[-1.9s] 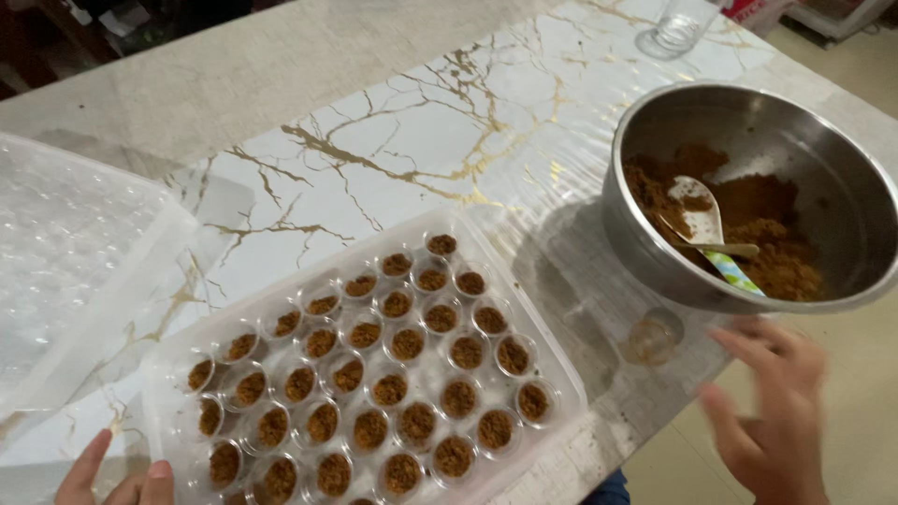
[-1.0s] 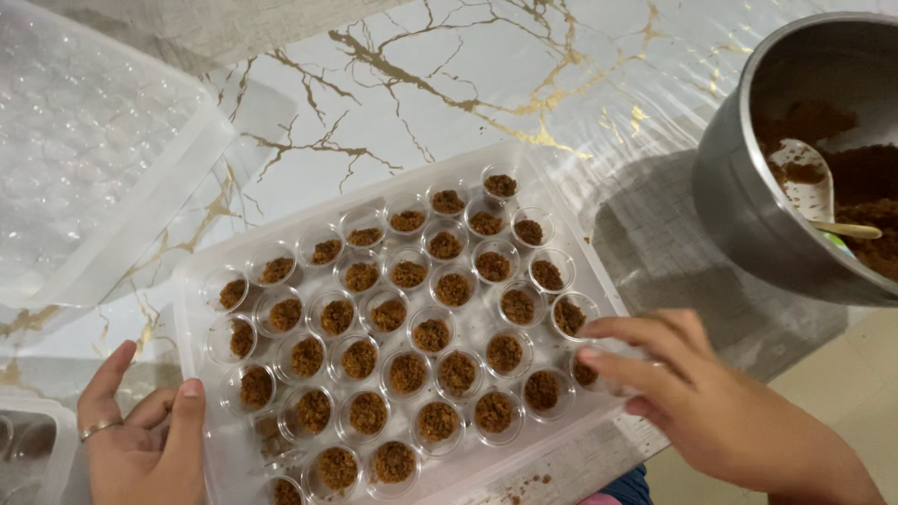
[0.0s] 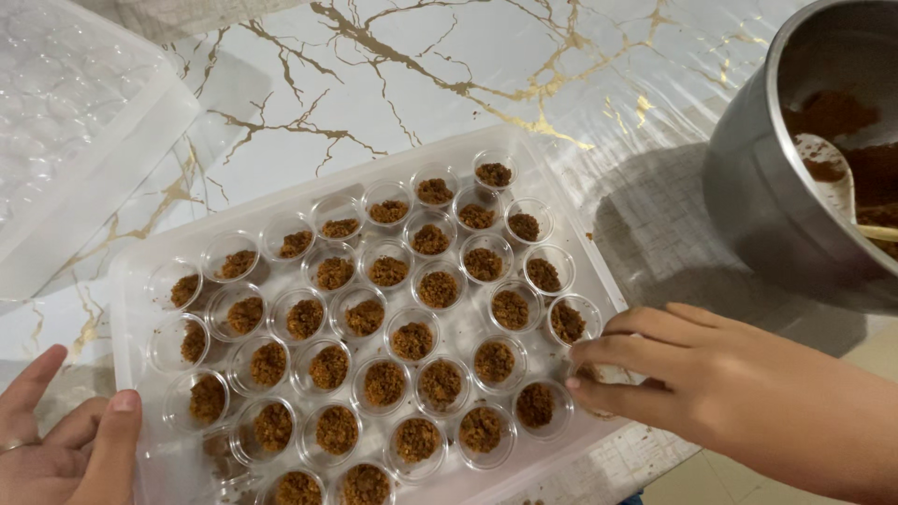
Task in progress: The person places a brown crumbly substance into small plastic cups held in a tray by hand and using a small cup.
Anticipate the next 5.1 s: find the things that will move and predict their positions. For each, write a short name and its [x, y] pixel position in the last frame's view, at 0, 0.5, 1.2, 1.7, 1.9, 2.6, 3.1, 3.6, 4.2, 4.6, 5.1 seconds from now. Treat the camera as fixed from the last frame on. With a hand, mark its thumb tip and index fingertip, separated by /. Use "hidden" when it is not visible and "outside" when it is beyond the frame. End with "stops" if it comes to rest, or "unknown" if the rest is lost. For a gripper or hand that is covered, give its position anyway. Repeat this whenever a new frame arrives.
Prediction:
small clear plastic pressing cup: [599, 389] [590, 373] [596, 372] [603, 368] [600, 365] [596, 374] [596, 364] stops
left hand: [128, 400]/[40, 371] [123, 403]/[21, 380] [121, 409]/[45, 392] [111, 408]/[38, 387] [113, 406]/[42, 380] [121, 399]/[38, 373] [109, 410]/[31, 388] [112, 411]/[42, 389] [121, 404]/[32, 377] [116, 404]/[41, 386] [120, 405]/[46, 389]
right hand: [655, 425]/[581, 393] [654, 422]/[580, 391] [658, 419]/[584, 379] [651, 421]/[587, 364] [651, 417]/[584, 350] [656, 417]/[593, 389] [654, 414]/[579, 361] [640, 420]/[584, 352] [658, 412]/[580, 362] [646, 417]/[598, 372] [656, 414]/[586, 360]

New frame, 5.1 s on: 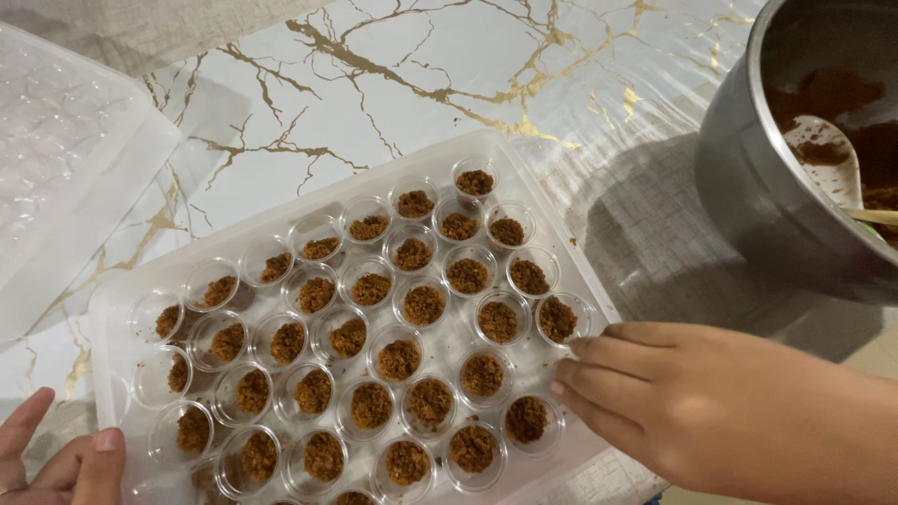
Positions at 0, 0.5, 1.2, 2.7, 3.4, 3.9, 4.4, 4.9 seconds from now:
left hand: [113, 437]/[41, 424] [110, 443]/[39, 422] [112, 438]/[49, 416] [105, 433]/[23, 419] [109, 429]/[29, 417] [116, 425]/[33, 406] [117, 417]/[53, 391] [123, 419]/[61, 385]
right hand: [642, 429]/[567, 374] [636, 448]/[569, 386] [637, 418]/[563, 371] [634, 429]/[560, 384] [627, 419]/[564, 378] [623, 412]/[566, 381] outside/[460, 396] [511, 492]/[417, 339]

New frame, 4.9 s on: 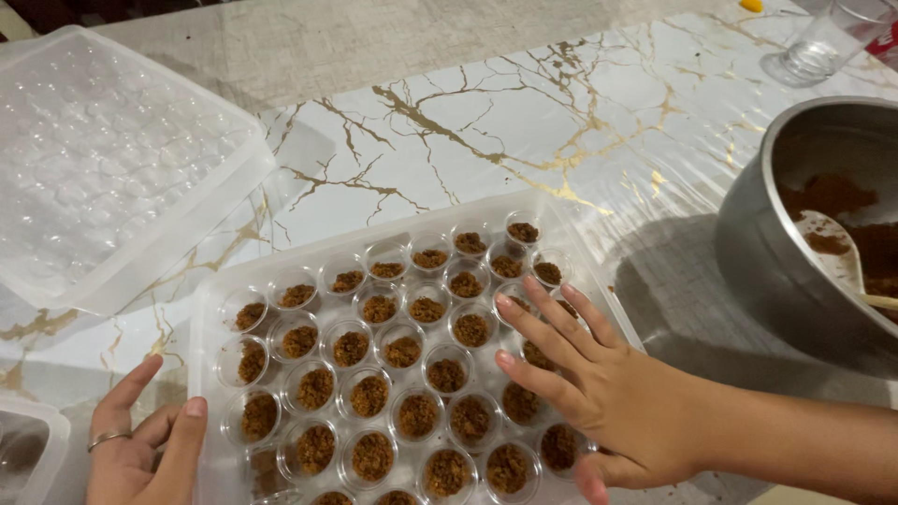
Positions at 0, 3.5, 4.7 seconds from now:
left hand: [197, 410]/[148, 372] [621, 428]/[618, 418] [274, 445]/[236, 381]
right hand: [580, 488]/[500, 350] [854, 379]/[822, 366] [656, 459]/[602, 410]

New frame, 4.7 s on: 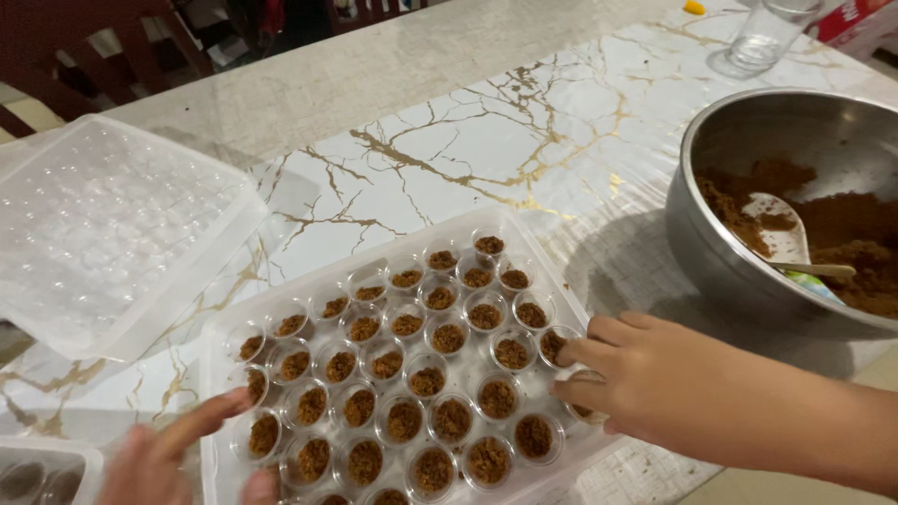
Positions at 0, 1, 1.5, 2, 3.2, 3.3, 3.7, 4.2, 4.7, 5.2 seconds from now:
small clear plastic pressing cup: [589, 396] [583, 394] [582, 393] [579, 394] [571, 389] [570, 387] [580, 400] [581, 395] [580, 395] [589, 401]
left hand: [274, 457]/[232, 400] [184, 427]/[90, 403] [178, 416]/[146, 381] [173, 406]/[72, 395] [175, 413]/[91, 393] [176, 409]/[92, 396] [181, 408]/[103, 389] [177, 413]/[107, 391] [180, 409]/[111, 390] [174, 414]/[106, 393]
right hand: [613, 434]/[560, 393] [625, 411]/[583, 393] [630, 406]/[579, 390] [623, 411]/[583, 398] [615, 399]/[558, 382] [613, 401]/[552, 381] [615, 413]/[571, 405] [610, 399]/[569, 389] [609, 420]/[576, 392] [630, 423]/[588, 394]

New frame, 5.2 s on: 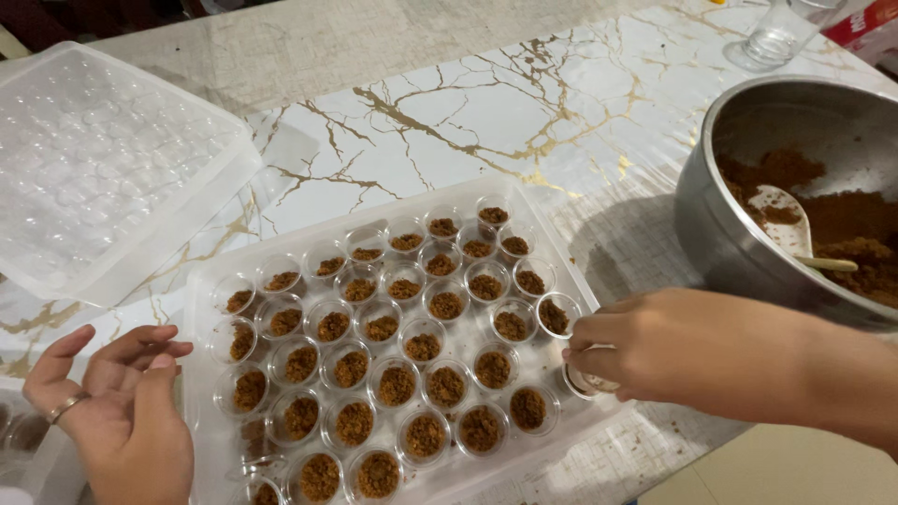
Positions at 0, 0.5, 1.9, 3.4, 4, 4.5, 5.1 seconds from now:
small clear plastic pressing cup: [593, 370] [566, 309] [560, 320] [555, 321] [545, 321] stops
right hand: [633, 393]/[593, 364] [587, 339]/[541, 301] [614, 331]/[556, 316] [587, 341]/[528, 323] [599, 348]/[537, 323] [598, 343]/[527, 331] [587, 339]/[527, 322]

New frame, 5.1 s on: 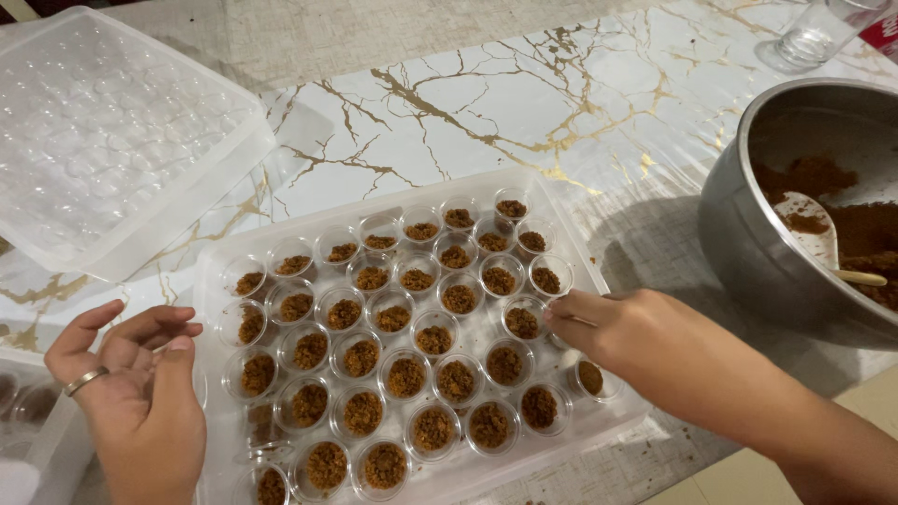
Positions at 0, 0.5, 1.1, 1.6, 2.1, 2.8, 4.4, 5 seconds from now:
small clear plastic pressing cup: [568, 323] [570, 320] [571, 323] [571, 325] [571, 325] [566, 319] [560, 274] hidden
left hand: [183, 342]/[112, 308] [184, 341]/[115, 308] [185, 339]/[118, 305] [186, 339]/[120, 307] [185, 340]/[119, 307] [179, 340]/[111, 312] [190, 340]/[124, 313] [215, 345]/[149, 308]
right hand: [616, 340]/[554, 320] [620, 324]/[549, 310] [614, 338]/[553, 313] [612, 352]/[549, 321] [611, 340]/[551, 318] [610, 327]/[543, 305] [609, 273]/[539, 247] unknown

